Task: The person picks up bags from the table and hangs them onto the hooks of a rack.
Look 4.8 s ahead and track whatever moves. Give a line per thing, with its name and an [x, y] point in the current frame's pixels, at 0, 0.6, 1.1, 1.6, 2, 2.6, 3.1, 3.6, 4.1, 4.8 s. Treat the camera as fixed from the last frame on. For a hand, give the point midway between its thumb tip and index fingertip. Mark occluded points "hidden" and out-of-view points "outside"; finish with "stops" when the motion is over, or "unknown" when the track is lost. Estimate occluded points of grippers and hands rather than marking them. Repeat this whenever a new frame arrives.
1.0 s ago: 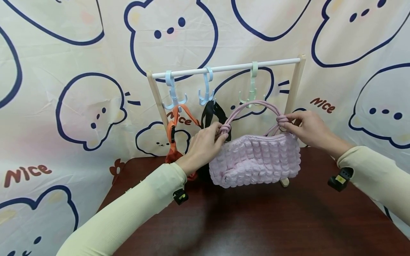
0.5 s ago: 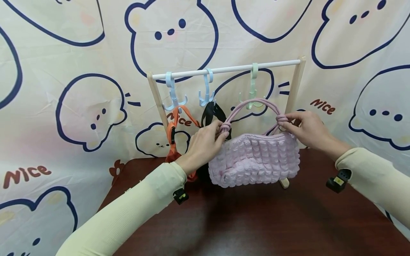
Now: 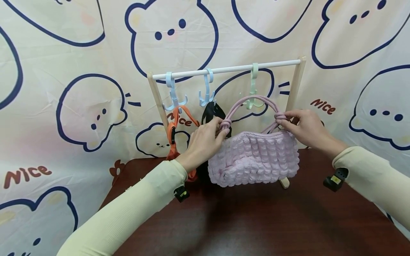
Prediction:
pink quilted handbag: [254, 154] [252, 153] [252, 153] [251, 153] [250, 154] [250, 155] [249, 156] [249, 158] [249, 159] [250, 162]
left hand: [223, 128] [223, 125] [222, 125] [220, 125] [220, 126] [221, 127] [221, 128] [221, 130] [221, 132] [222, 137]
right hand: [275, 121] [272, 119] [271, 119] [270, 120] [270, 120] [269, 122] [268, 125] [268, 126] [268, 128] [267, 133]

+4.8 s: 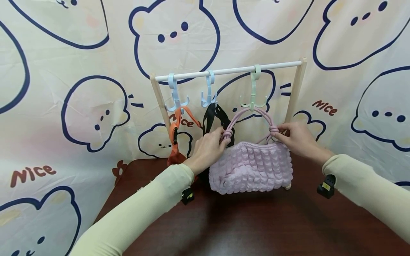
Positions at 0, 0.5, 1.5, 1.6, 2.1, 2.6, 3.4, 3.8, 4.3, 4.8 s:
left hand: [224, 138] [228, 140] [232, 145] [232, 145] [233, 143] [233, 142] [231, 143] [230, 145] [228, 142] [227, 141]

